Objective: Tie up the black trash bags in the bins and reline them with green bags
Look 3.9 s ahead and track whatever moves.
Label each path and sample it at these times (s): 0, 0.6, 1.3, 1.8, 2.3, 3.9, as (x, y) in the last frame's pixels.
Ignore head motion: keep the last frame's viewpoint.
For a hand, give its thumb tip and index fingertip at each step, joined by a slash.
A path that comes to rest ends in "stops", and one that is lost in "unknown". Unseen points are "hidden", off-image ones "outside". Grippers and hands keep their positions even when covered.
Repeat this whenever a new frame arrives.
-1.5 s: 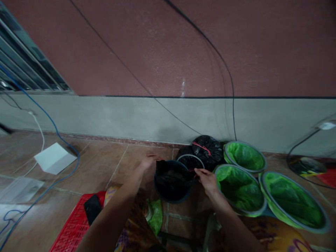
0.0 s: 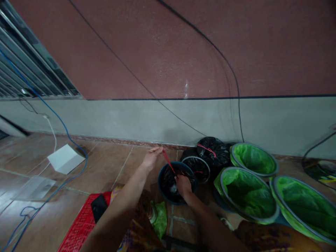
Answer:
left hand: (164, 148)/(166, 150) (182, 168)/(183, 165) (178, 155)/(175, 167) (176, 163)/(176, 162) (172, 160)/(174, 159) unknown
right hand: (176, 177)/(175, 179) (172, 151)/(169, 155) (189, 153)/(188, 155) (185, 165)/(181, 162) (175, 164)/(171, 161) (183, 163)/(182, 165)

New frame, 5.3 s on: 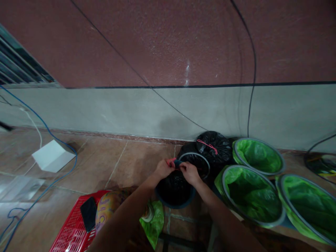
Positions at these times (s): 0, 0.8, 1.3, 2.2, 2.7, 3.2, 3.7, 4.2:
black trash bag with red drawstring: (175, 187) (176, 188) (175, 189) (174, 175) (168, 140) (176, 135) (174, 129) (170, 147)
left hand: (174, 169)/(175, 169) (173, 170)/(173, 171) (168, 177)/(170, 174) (155, 173)/(153, 173) unknown
right hand: (181, 168)/(178, 168) (180, 165)/(178, 167) (178, 177)/(175, 174) (185, 141)/(184, 142) (185, 116)/(185, 118) (181, 110)/(180, 112) (178, 114)/(176, 114) (189, 144)/(186, 145)

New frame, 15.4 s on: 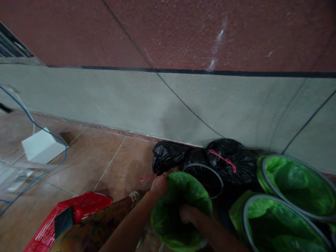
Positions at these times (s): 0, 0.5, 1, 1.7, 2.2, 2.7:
green trash bag: (181, 209) (183, 208) (183, 213) (182, 220) stops
grey plastic bin ring: (203, 181) (203, 184) (237, 174) (181, 206) stops
left hand: (166, 182)/(168, 178) (189, 221)/(189, 209) (186, 213)/(183, 209) (157, 201)/(155, 194) unknown

